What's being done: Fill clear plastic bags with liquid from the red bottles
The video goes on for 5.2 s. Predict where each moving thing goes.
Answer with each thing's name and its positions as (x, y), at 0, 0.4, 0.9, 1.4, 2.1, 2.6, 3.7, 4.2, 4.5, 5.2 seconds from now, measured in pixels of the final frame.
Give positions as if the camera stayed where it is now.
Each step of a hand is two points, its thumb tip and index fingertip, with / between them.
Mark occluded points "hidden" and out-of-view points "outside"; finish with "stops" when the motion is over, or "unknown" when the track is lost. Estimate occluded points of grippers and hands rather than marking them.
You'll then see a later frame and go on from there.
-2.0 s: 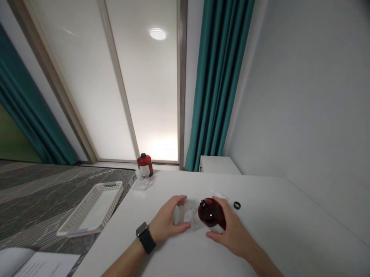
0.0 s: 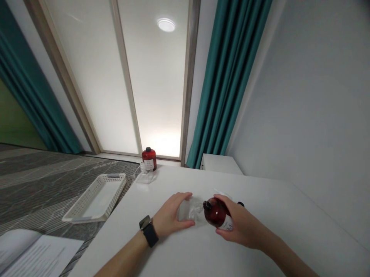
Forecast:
left hand: (192, 223)/(193, 195) (193, 224)/(194, 195) (194, 227)/(194, 197) (195, 227)/(193, 197) (195, 230)/(194, 199) stops

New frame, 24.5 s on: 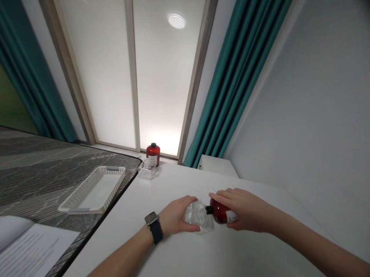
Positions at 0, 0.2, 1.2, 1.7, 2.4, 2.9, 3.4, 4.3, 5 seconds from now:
red bottle with white label: (221, 211) (221, 211) (219, 211) (220, 207) (222, 212) (222, 213) (223, 211) (210, 190) (205, 189)
clear square plastic container: (198, 216) (198, 216) (196, 216) (197, 216) (193, 205) (195, 209) (197, 212) (198, 216) (198, 215)
left hand: (198, 232)/(200, 203) (199, 232)/(200, 203) (195, 230)/(197, 203) (195, 231)/(198, 203) (191, 215)/(191, 193) (192, 218)/(193, 196) (193, 224)/(195, 198) (194, 231)/(197, 203) (193, 229)/(197, 203)
right hand: (231, 224)/(209, 197) (231, 224)/(209, 197) (227, 226)/(208, 197) (224, 222)/(212, 191) (221, 214)/(225, 191) (225, 209)/(224, 194) (226, 208)/(227, 193) (208, 196)/(214, 179) (206, 197)/(212, 176)

